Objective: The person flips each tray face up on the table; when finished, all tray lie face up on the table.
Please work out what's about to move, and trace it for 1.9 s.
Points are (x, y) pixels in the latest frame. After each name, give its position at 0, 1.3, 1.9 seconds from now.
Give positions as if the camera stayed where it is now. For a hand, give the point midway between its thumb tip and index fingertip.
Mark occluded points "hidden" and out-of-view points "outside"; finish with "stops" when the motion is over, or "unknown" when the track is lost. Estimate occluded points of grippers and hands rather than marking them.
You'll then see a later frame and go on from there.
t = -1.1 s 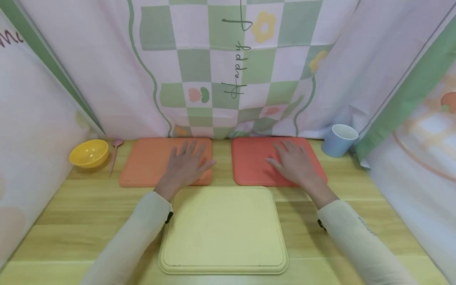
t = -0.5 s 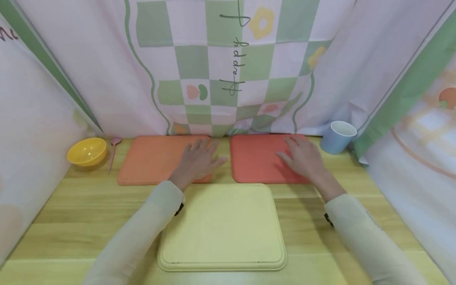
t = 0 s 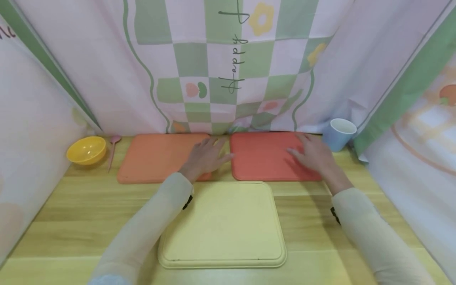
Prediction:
left hand: (240, 146) (248, 139) (246, 139)
right hand: (301, 141) (317, 140) (320, 142)

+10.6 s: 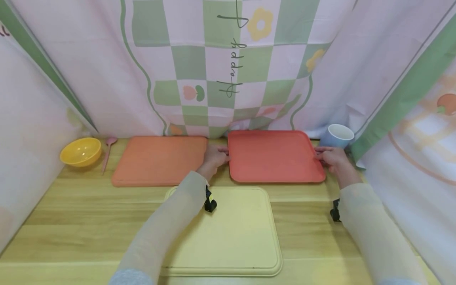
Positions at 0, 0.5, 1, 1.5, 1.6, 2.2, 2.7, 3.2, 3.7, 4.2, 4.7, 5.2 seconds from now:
left hand: (241, 153) (241, 155) (240, 155) (240, 156) (240, 156) (240, 156) (234, 153) (224, 153) (213, 156) (199, 164) (191, 173) (185, 183)
right hand: (324, 152) (324, 154) (323, 155) (323, 156) (323, 155) (324, 153) (315, 150) (301, 146) (294, 153) (287, 161) (283, 169) (282, 180)

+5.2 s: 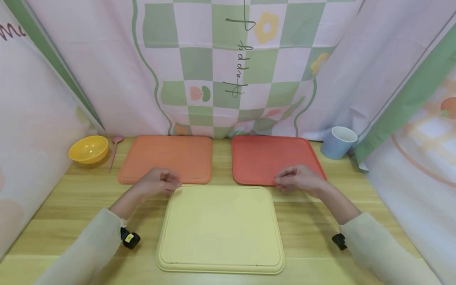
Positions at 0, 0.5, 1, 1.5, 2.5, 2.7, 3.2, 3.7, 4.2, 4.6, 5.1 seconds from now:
pale yellow tray: (221, 227) (221, 227) (221, 226) (221, 226) (222, 219) (222, 215) (224, 200) (225, 181) (227, 166) (231, 154) (235, 147)
left hand: (190, 181) (186, 187) (186, 191) (186, 191) (182, 184) (180, 179) (182, 164) (179, 146) (177, 133) (179, 128) (182, 140)
right hand: (285, 180) (282, 190) (279, 191) (278, 191) (279, 180) (278, 173) (281, 159) (285, 138) (290, 124) (293, 119) (306, 130)

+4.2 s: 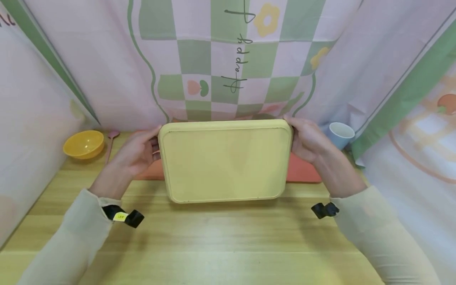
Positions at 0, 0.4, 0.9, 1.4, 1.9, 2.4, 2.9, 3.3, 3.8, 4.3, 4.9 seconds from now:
pale yellow tray: (226, 162) (230, 151) (233, 143) (234, 149) (231, 154) (228, 157) (227, 161) (227, 165) (222, 173) (219, 181) (213, 188)
left hand: (175, 129) (177, 123) (180, 136) (181, 143) (184, 145) (184, 146) (184, 148) (183, 150) (181, 155) (179, 160) (174, 168)
right hand: (289, 120) (293, 115) (305, 126) (298, 124) (287, 133) (281, 142) (282, 146) (282, 146) (276, 155) (275, 158) (271, 168)

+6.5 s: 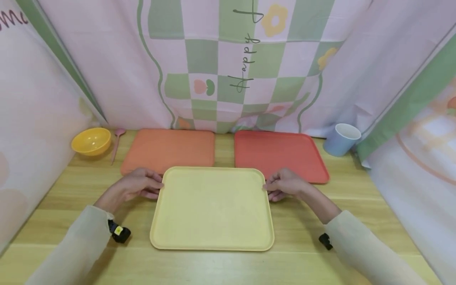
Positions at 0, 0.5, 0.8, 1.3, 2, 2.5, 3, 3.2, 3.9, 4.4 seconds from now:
pale yellow tray: (212, 207) (213, 216) stops
left hand: (174, 185) (172, 192) (172, 194) (173, 193) (166, 176) (154, 160) (149, 155) (146, 152) (144, 144) (142, 146)
right hand: (273, 188) (274, 195) (275, 200) (276, 199) (266, 175) (249, 160) (237, 149) (234, 146) (227, 144) (227, 145)

